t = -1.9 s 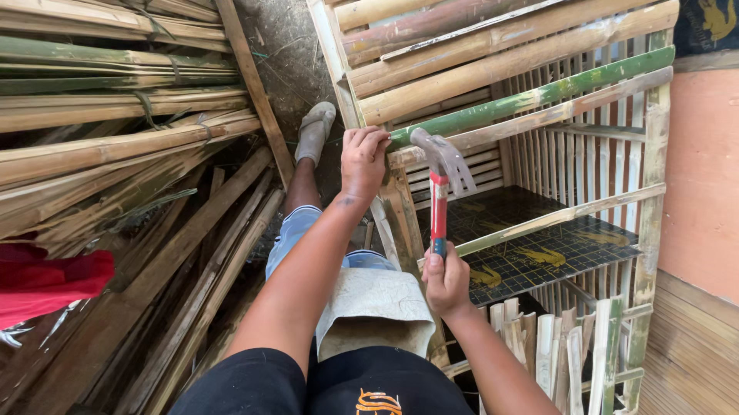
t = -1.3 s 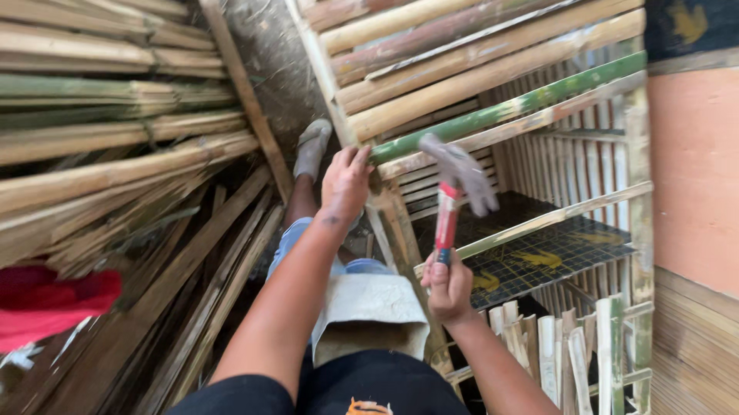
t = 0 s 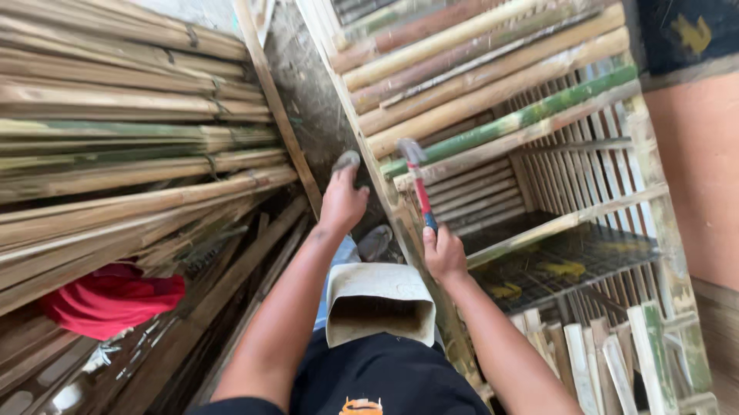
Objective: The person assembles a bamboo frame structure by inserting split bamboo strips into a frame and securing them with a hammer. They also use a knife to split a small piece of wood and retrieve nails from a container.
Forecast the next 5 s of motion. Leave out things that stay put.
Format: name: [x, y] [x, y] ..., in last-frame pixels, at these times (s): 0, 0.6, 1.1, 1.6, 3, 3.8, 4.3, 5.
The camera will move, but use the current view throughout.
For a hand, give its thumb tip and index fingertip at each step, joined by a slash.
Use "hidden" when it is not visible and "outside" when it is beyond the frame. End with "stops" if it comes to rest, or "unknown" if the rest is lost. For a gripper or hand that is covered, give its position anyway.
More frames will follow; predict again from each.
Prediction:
red-handled claw hammer: [421, 194] [445, 132] [445, 132] [445, 132] [445, 132] [445, 132] [445, 132] hidden
left hand: [367, 186]/[355, 157] [458, 281]/[465, 266] [508, 347]/[517, 336] [456, 279]/[461, 268] [477, 295]/[482, 284] [396, 115]/[383, 82] outside outside
right hand: [427, 229]/[432, 229] [474, 252]/[491, 242] [512, 371]/[512, 370] [633, 364]/[633, 394] [556, 359]/[563, 367] [437, 185]/[436, 153] [302, 58]/[290, 36] outside

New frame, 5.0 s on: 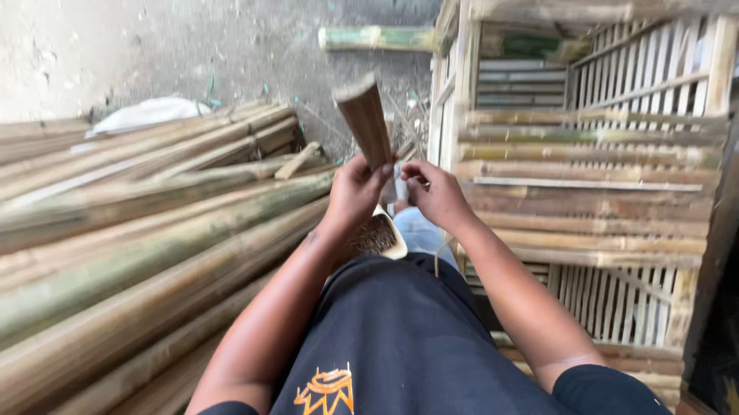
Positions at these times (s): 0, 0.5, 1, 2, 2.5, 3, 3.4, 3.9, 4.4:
tan bamboo slat: [372, 138] [356, 15] outside outside outside outside outside outside outside
left hand: [387, 164]/[389, 157] [364, 51]/[364, 36] outside outside outside outside outside outside outside
right hand: [409, 181]/[404, 167] outside outside outside outside outside outside outside outside

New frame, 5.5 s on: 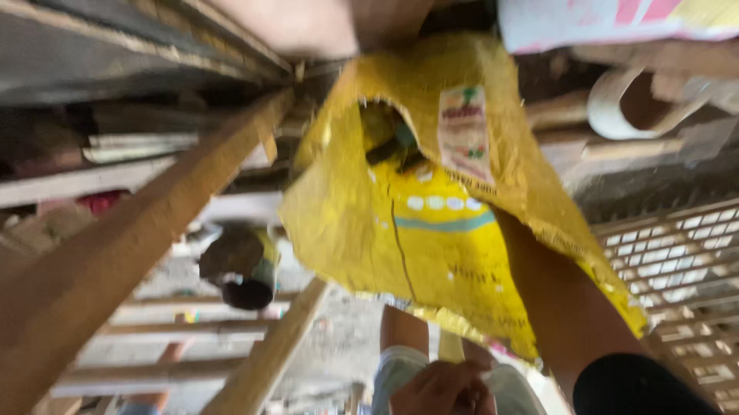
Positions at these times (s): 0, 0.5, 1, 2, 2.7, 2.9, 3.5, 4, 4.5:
tan bamboo slat: [450, 352] outside outside outside outside outside outside outside outside
yellow plastic sack: [439, 202] [422, 170] [420, 122] [420, 122] [420, 122] hidden hidden hidden hidden
machete with dark handle: hidden [457, 180] outside outside outside outside outside outside outside
left hand: [486, 377]/[484, 364] outside outside outside outside outside outside outside outside
right hand: [490, 154]/[492, 157] [476, 154]/[475, 157] outside outside outside outside outside outside outside

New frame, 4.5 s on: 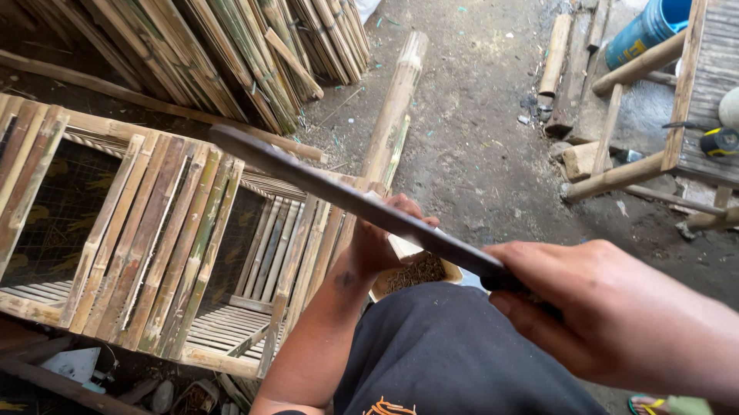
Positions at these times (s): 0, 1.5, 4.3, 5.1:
tan bamboo slat: [403, 243] [405, 253] [371, 154] [359, 144]
machete with dark handle: [375, 211] [406, 200] [380, 118] [353, 114]
left hand: [439, 236]/[429, 222] [428, 217]/[427, 208] [205, 4]/[217, 7] [374, 159]/[366, 143]
right hand: [497, 312]/[476, 269] [471, 329]/[476, 304] [431, 177]/[444, 154] [407, 163]/[423, 156]

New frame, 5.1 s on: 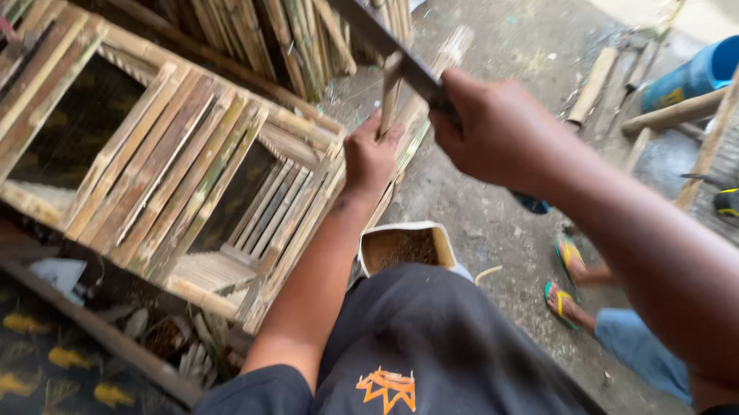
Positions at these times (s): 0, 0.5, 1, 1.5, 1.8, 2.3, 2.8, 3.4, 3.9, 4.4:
tan bamboo slat: [389, 104] [385, 113] [408, 106] [393, 88] [387, 97] [378, 101] [369, 68] [380, 85] [358, 88] [350, 47]
machete with dark handle: [398, 58] [401, 81] [376, 78] [360, 62] [352, 66] [333, 80] [327, 64] [398, 164] [392, 163] [468, 226]
left hand: [400, 122]/[396, 104] [390, 133]/[392, 122] [393, 149]/[389, 138] [385, 141]/[383, 134] [382, 140]/[379, 132] [370, 148]/[366, 138] [392, 60]/[388, 53] [402, 78]/[404, 72] [384, 77]/[389, 70] [358, 21]/[367, 25]
right hand: [437, 119]/[455, 116] [430, 120]/[451, 113] [427, 141]/[440, 130] [419, 118]/[427, 106] [413, 115]/[420, 106] [405, 114]/[408, 109] [404, 143]/[408, 130] [413, 180]/[414, 174] [418, 208]/[426, 202] [475, 266]/[486, 262]

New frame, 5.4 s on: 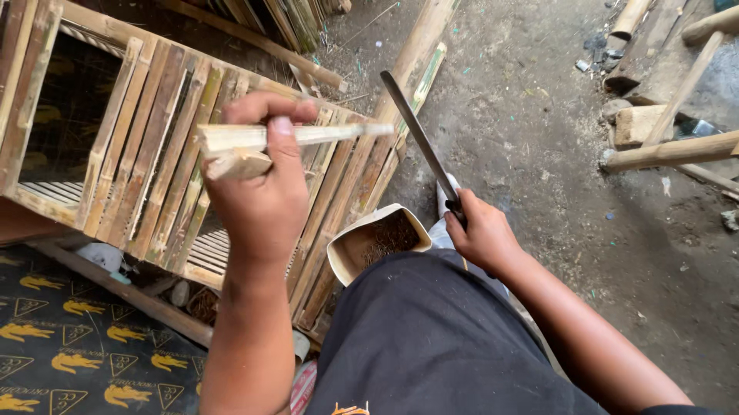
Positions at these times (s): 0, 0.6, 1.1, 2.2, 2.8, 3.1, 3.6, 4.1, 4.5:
tan bamboo slat: [283, 138] [308, 179] [296, 183] [183, 181] [228, 124] [301, 127] [310, 142] [302, 141] [303, 150]
machete with dark handle: [425, 148] [383, 166] [328, 163] [407, 173] [419, 183] [414, 175] [431, 166] [363, 152] [361, 169]
left hand: [290, 108]/[302, 105] [312, 163]/[317, 147] [289, 167]/[294, 148] [76, 177]/[92, 153] [189, 79]/[215, 94] [291, 111]/[275, 77] [307, 126]/[302, 113] [302, 121]/[285, 121] [307, 132]/[279, 125]
right hand: [448, 212]/[458, 194] [406, 236]/[415, 211] [371, 246]/[379, 216] [411, 217]/[422, 213] [429, 242]/[441, 229] [430, 246]/[441, 221] [440, 235]/[451, 217] [401, 230]/[407, 210] [404, 232]/[411, 217]

